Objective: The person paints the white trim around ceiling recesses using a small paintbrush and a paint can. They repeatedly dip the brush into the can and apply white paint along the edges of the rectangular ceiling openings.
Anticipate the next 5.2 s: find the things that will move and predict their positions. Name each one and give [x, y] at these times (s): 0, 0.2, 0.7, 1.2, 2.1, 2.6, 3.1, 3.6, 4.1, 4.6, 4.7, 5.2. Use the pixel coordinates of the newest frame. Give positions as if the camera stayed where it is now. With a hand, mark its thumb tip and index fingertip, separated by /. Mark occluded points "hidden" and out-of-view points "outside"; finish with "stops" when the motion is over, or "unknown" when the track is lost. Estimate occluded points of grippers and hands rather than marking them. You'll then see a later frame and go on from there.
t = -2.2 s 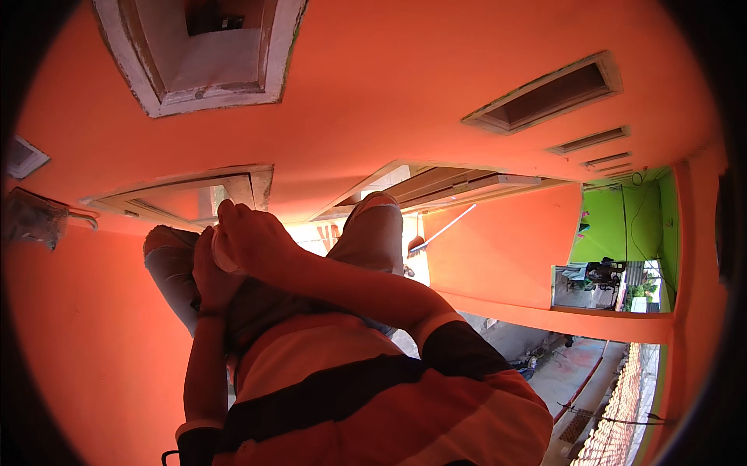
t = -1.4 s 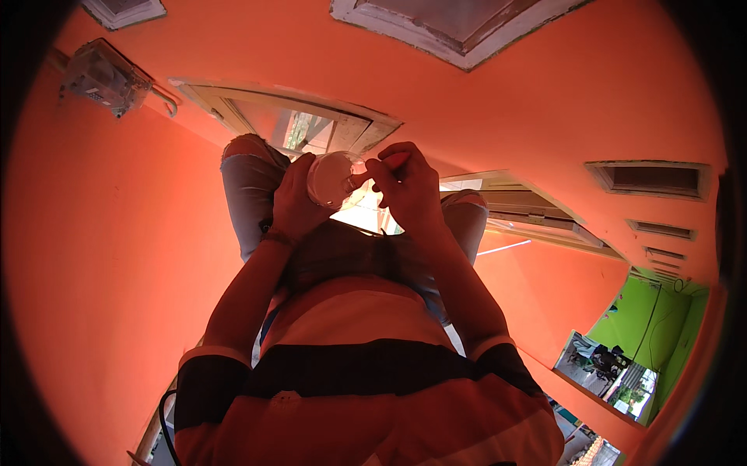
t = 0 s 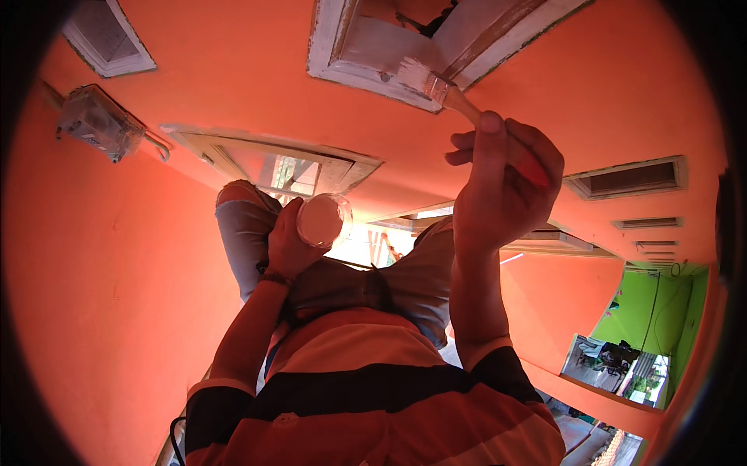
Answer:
small paintbrush with red-tipped wooden handle: [473, 115] [479, 124] [467, 100] [435, 61] [483, 84] [467, 111] [449, 139] [455, 153] [454, 164] [424, 128] stops
right hand: [488, 119]/[508, 120] [479, 121]/[503, 116] [472, 101]/[489, 92] [426, 65]/[443, 48] [470, 87]/[491, 75] [459, 117]/[481, 111] [443, 150]/[463, 147] [442, 172]/[462, 170] [436, 180]/[455, 172] [394, 169]/[400, 139] [395, 175]/[399, 144] [394, 186]/[406, 159]

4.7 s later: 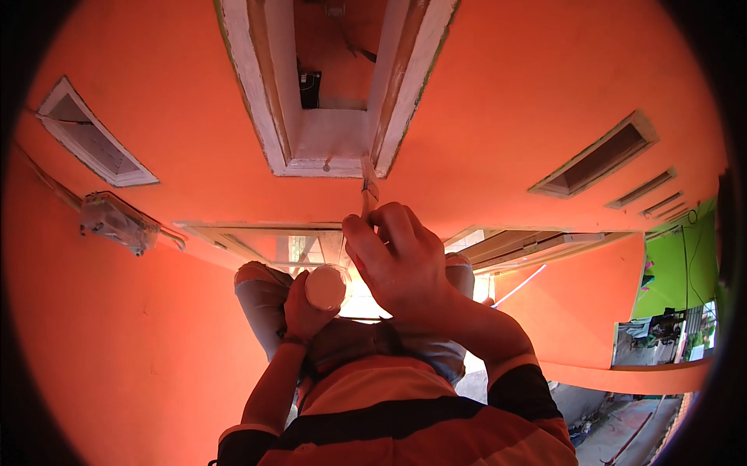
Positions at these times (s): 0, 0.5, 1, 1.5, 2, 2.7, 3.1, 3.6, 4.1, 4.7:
small paintbrush with red-tipped wooden handle: [369, 198] [365, 197] [381, 221] [367, 212] [396, 212] [388, 221] [379, 222] [382, 212] [387, 210] [394, 208]
right hand: [356, 242]/[345, 220] [353, 252]/[351, 231] [378, 261]/[366, 243] [368, 249]/[365, 236] [389, 236]/[394, 227] [377, 260]/[382, 245] [379, 269]/[376, 264] [385, 259]/[384, 256] [379, 256]/[380, 250] [399, 233]/[393, 228]

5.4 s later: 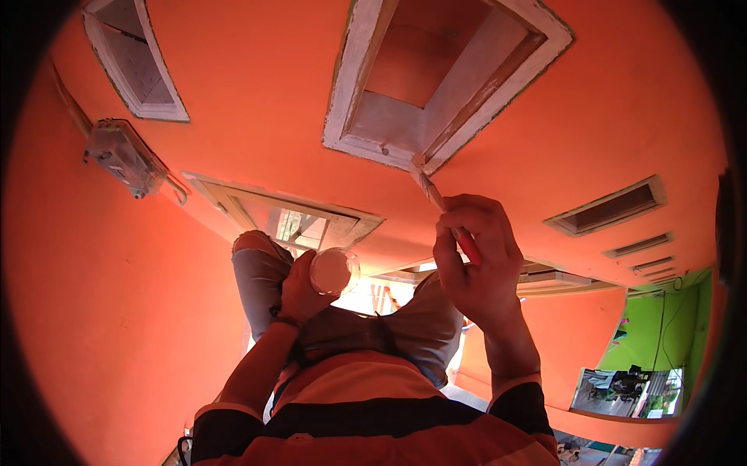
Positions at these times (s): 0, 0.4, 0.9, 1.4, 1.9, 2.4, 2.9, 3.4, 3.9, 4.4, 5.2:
small paintbrush with red-tipped wooden handle: [442, 207] [456, 194] [436, 196] [432, 193] [446, 196] [462, 182] [437, 189] [480, 168] [429, 197] [440, 176] [423, 193]
right hand: [444, 233]/[448, 217] [441, 205]/[450, 193] [440, 239]/[435, 216] [442, 227]/[431, 215] [445, 227]/[439, 209] [447, 200]/[458, 186] [429, 204]/[439, 197] [466, 176]/[483, 175] [426, 248]/[418, 228] [441, 233]/[434, 216] [429, 239]/[412, 229]

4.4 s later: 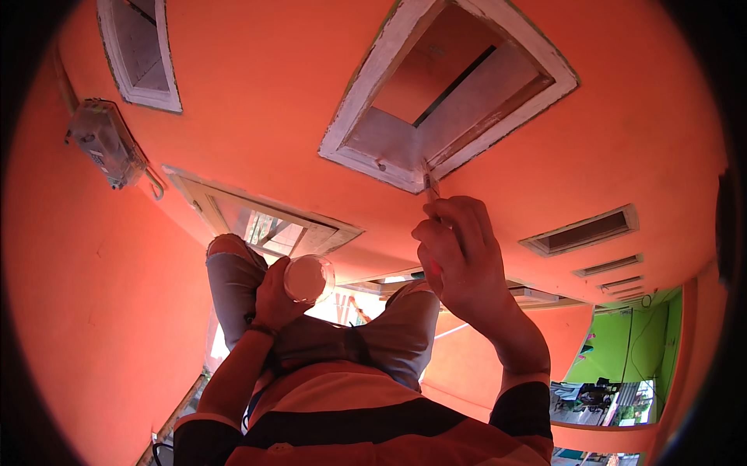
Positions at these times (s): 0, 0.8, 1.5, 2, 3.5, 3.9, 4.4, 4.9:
small paintbrush with red-tipped wooden handle: [433, 200] [415, 215] [432, 233] [407, 225] [435, 148] [541, 176] [463, 161] [452, 194]
right hand: [429, 255]/[426, 239] [416, 260]/[404, 251] [421, 268]/[417, 239] [395, 266]/[395, 247] [374, 167]/[413, 161] [520, 164]/[547, 155] [442, 157]/[453, 154] [446, 202]/[438, 184]

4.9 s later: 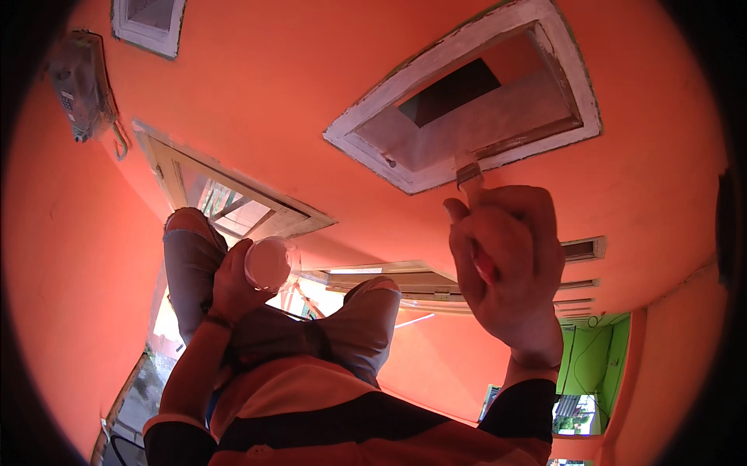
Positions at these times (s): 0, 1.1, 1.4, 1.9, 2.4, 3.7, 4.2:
clear plastic cup of white paint: [271, 264] [214, 250] [214, 236] [251, 266] [270, 272] stops
small paintbrush with red-tipped wooden handle: [476, 207] [385, 265] [404, 283] [424, 278] [558, 184] [519, 161] [518, 168]
left hand: [273, 286]/[250, 242] [228, 249]/[236, 228] [237, 259]/[235, 230] [268, 289]/[248, 246] [273, 292]/[259, 250] [272, 292]/[255, 247] [272, 292]/[255, 246]
right hand: [462, 212]/[472, 196] [371, 272]/[382, 262] [409, 278]/[398, 278] [400, 301]/[436, 284] [527, 182]/[546, 167] [512, 162]/[517, 158] [518, 149]/[531, 151]

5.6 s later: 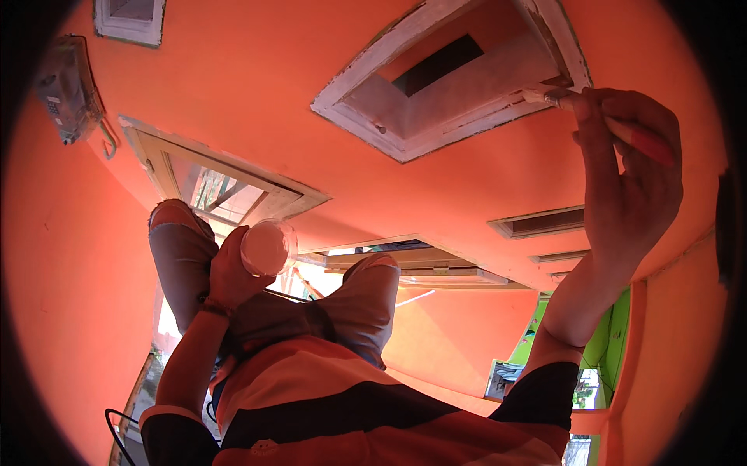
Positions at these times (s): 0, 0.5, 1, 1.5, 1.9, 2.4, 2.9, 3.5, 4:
small paintbrush with red-tipped wooden handle: [595, 116] [463, 174] [383, 240] [318, 234] [317, 247] [312, 239] [322, 244] [286, 263] [306, 248]
left hand: [270, 275]/[247, 227] [271, 275]/[249, 229] [274, 276]/[251, 232] [284, 283]/[280, 241] [291, 279]/[283, 232] [281, 270]/[265, 224] [274, 279]/[259, 230] [275, 278]/[257, 231] [274, 278]/[265, 232]
right hand: [572, 106]/[595, 98] [444, 198]/[446, 192] [376, 257]/[375, 248] [321, 238]/[316, 231] [324, 246]/[325, 238] [313, 239]/[315, 227] [325, 250]/[327, 234] [284, 271]/[278, 258] [304, 253]/[306, 240]

